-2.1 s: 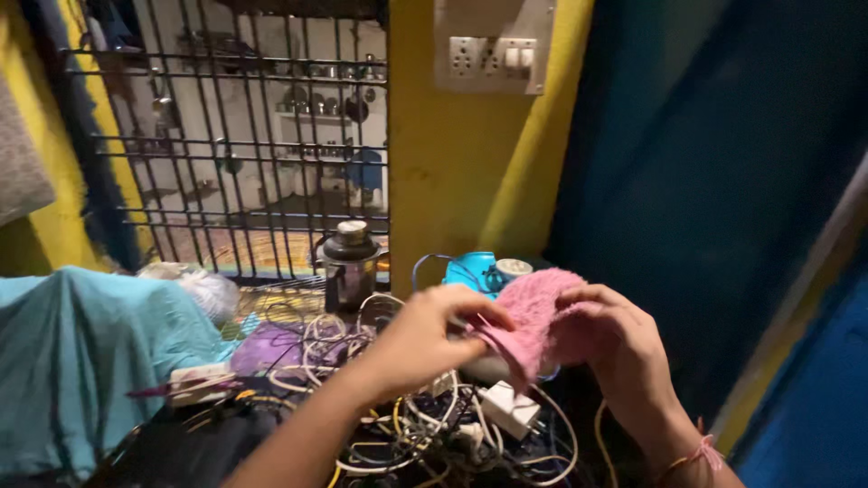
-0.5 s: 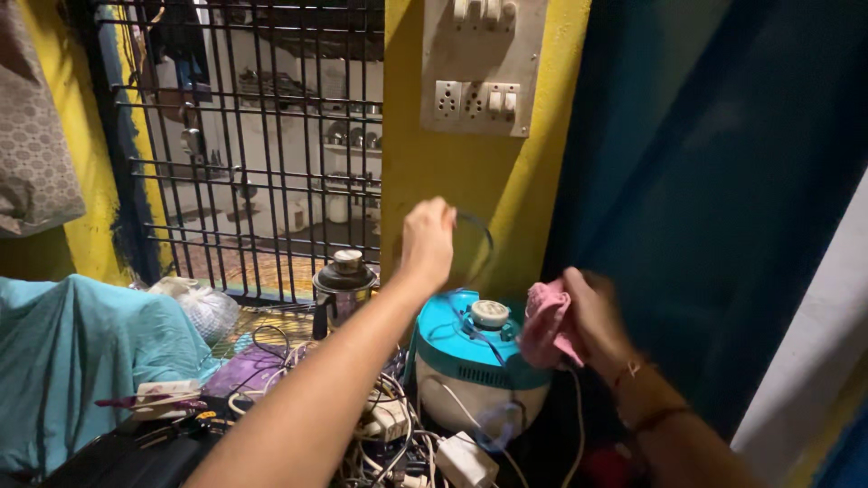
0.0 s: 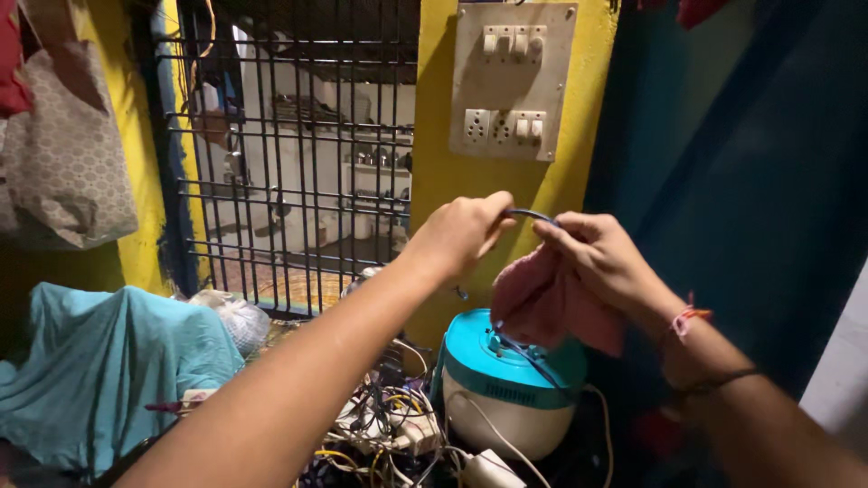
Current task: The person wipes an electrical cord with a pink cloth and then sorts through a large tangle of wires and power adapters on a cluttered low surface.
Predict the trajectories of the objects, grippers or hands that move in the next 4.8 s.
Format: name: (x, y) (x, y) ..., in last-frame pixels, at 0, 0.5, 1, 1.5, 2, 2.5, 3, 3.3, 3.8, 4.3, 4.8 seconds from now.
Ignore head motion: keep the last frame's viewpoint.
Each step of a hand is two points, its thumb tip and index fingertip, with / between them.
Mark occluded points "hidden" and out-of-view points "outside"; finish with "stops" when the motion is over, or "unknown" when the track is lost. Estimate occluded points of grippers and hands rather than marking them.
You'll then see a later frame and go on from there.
pink cloth: (553, 301) (584, 265) (548, 320) (563, 351) (660, 383) outside outside hidden hidden hidden hidden
blue electrical cord with plug: (532, 217) (567, 151) (579, 82) (590, 231) (621, 301) (581, 354) (343, 315) hidden hidden hidden hidden
left hand: (510, 222)/(498, 216) (473, 251)/(473, 254) (535, 138)/(539, 150) (576, 187)/(577, 191) (498, 354)/(494, 372) (367, 247)/(388, 259) unknown
right hand: (540, 230)/(543, 249) (615, 162)/(605, 199) (529, 226)/(521, 222) (584, 236)/(577, 253) (735, 247)/(679, 281) outside/(643, 418) outside unknown

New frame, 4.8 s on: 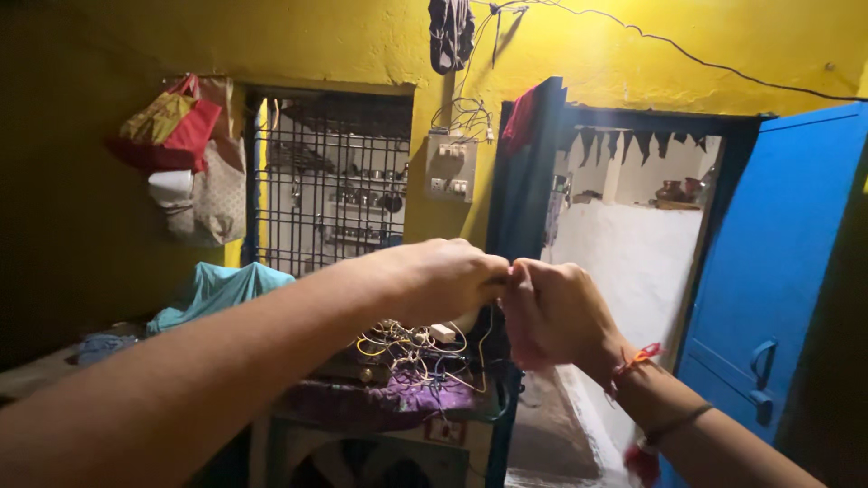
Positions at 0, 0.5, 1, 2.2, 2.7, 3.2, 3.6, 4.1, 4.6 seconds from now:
pink cloth: (523, 332) (474, 327) (451, 346) (444, 329) (449, 331) (441, 319) (431, 338) (424, 322) (430, 299)
blue electrical cord with plug: (507, 277) (410, 278) (387, 254) (373, 240) (316, 259) (295, 259) (310, 276) (374, 233) (399, 217)
left hand: (500, 293)/(490, 293) (366, 272)/(374, 283) (361, 266)/(397, 271) (355, 235)/(352, 229) (257, 224)/(247, 218) (196, 231)/(185, 219) (241, 245)/(247, 246) (388, 301)/(395, 292) (406, 257)/(405, 260)
right hand: (516, 265)/(514, 299) (462, 284)/(470, 303) (422, 292)/(432, 290) (417, 269)/(424, 283) (437, 292)/(454, 304) (432, 297)/(438, 296) (409, 295)/(422, 291) (407, 296)/(410, 291) (427, 268)/(429, 270)

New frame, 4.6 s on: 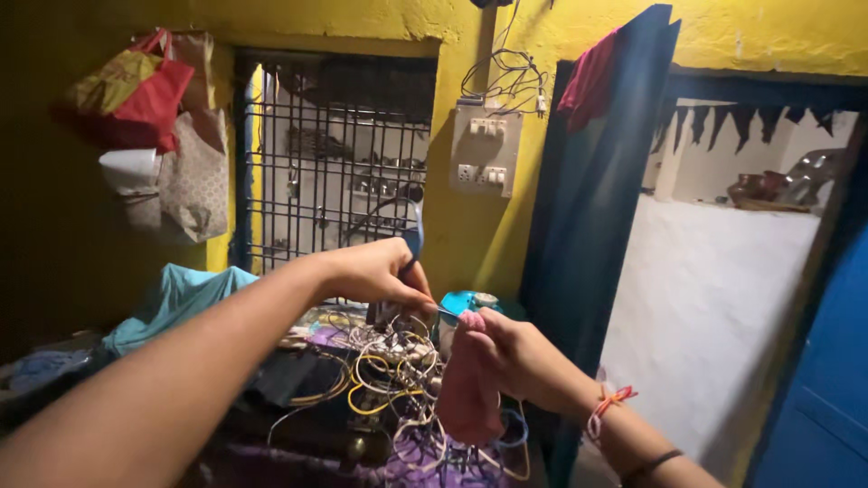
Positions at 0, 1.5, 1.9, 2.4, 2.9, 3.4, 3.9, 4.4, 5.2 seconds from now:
pink cloth: (468, 386) (449, 340) (434, 319) (360, 407) (338, 476) (322, 486) outside outside outside
blue electrical cord with plug: (418, 244) (431, 240) (431, 229) (287, 337) (239, 364) (263, 341) (230, 340) (306, 405) (334, 474)
left hand: (429, 312)/(427, 311) (458, 267)/(464, 262) (449, 235)/(456, 257) (317, 326)/(338, 359) (260, 353)/(275, 368) (274, 330)/(289, 350) (242, 315)/(257, 337) (345, 318)/(343, 337) (358, 476)/outside
right hand: (465, 333)/(465, 333) (450, 291)/(454, 303) (436, 278)/(437, 283) (361, 380)/(374, 387) (329, 425)/(349, 436) (323, 422)/(346, 427) (342, 470)/(369, 474) (420, 466)/(424, 464) (375, 479)/(389, 471)

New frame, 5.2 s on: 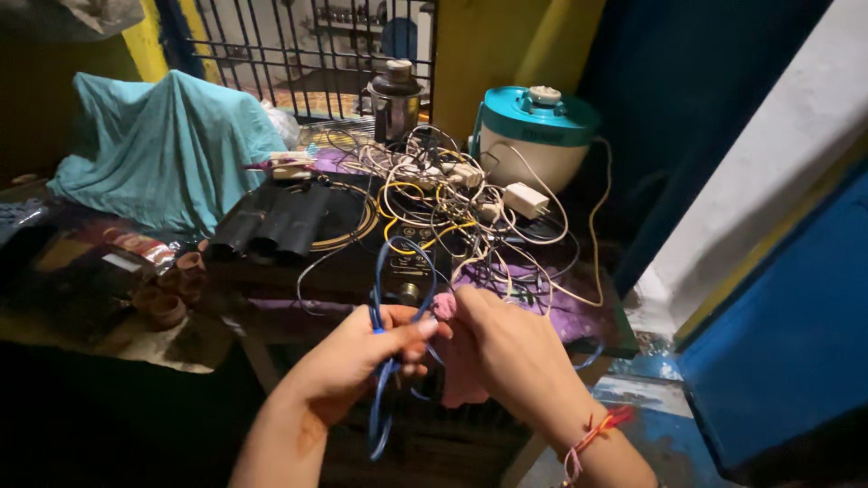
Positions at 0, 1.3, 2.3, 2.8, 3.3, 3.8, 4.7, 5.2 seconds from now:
pink cloth: (458, 359) (439, 313) (497, 251) (502, 218) (555, 186) (544, 108) (537, 116) (537, 116)
blue electrical cord with plug: (396, 325) (337, 126) (384, 159) (346, 131) (378, 77) (437, 92) (415, 141) (432, 260)
left hand: (426, 324)/(439, 339) (376, 119)/(369, 136) (417, 144)/(410, 163) (387, 111)/(372, 142) (405, 49)/(396, 86) (463, 80)/(460, 110) (433, 119)/(411, 129) (439, 214)/(398, 188)
right hand: (453, 328)/(468, 318) (455, 229)/(433, 248) (569, 210)/(527, 213) (533, 178)/(500, 183) (582, 187)/(568, 157) (555, 65)/(596, 36) (455, 188)/(451, 153) (503, 289)/(490, 264)

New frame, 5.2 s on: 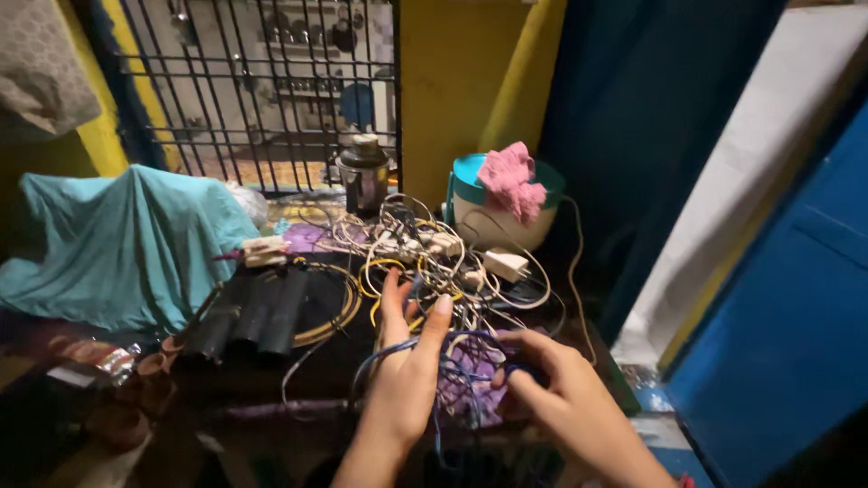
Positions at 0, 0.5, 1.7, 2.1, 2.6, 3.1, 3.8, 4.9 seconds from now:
blue electrical cord with plug: (434, 346) (519, 360) (690, 479) outside outside outside outside outside
left hand: (440, 303)/(393, 272) (582, 413)/(501, 359) outside/(622, 485) outside/(605, 483) outside outside outside outside
right hand: (509, 370)/(492, 342) (656, 368)/(620, 371) outside/(751, 470) outside/(684, 455) outside outside outside outside

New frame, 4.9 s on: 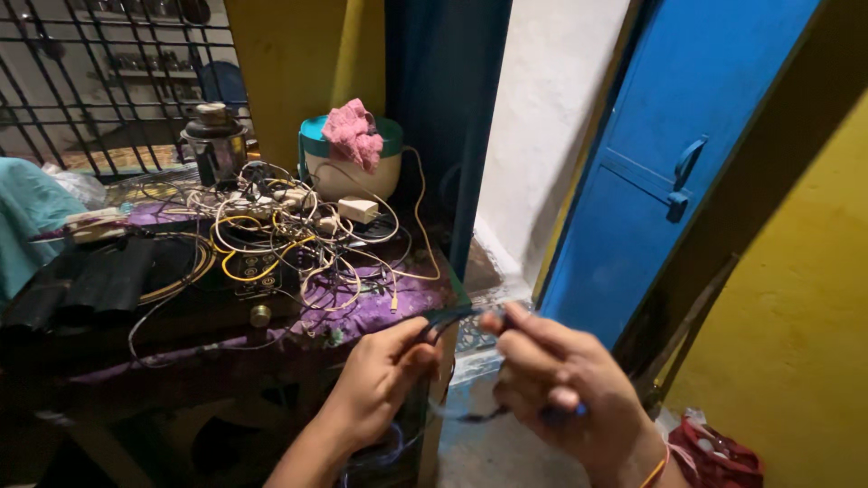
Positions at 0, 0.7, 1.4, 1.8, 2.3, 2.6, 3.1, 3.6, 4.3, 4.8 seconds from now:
blue electrical cord with plug: (461, 339) (510, 292) (496, 309) (496, 296) (501, 291) (516, 304) (498, 334) (447, 369) (510, 347) (554, 344)
left hand: (438, 342)/(435, 358) (458, 378)/(460, 362) (427, 374)/(408, 311) (410, 358)/(400, 305) (397, 354)/(414, 334) (419, 357)/(425, 355) (456, 400)/(465, 383) (438, 370)/(405, 359) (439, 377)/(457, 328) (478, 427)/(491, 412)
right hand: (527, 302)/(491, 321) (612, 272)/(548, 242) (567, 295)/(520, 259) (566, 274)/(529, 246) (580, 280)/(538, 253) (593, 283)/(573, 244) (487, 357)/(483, 278) (454, 388)/(424, 388) (593, 348)/(532, 297) (523, 348)/(564, 280)

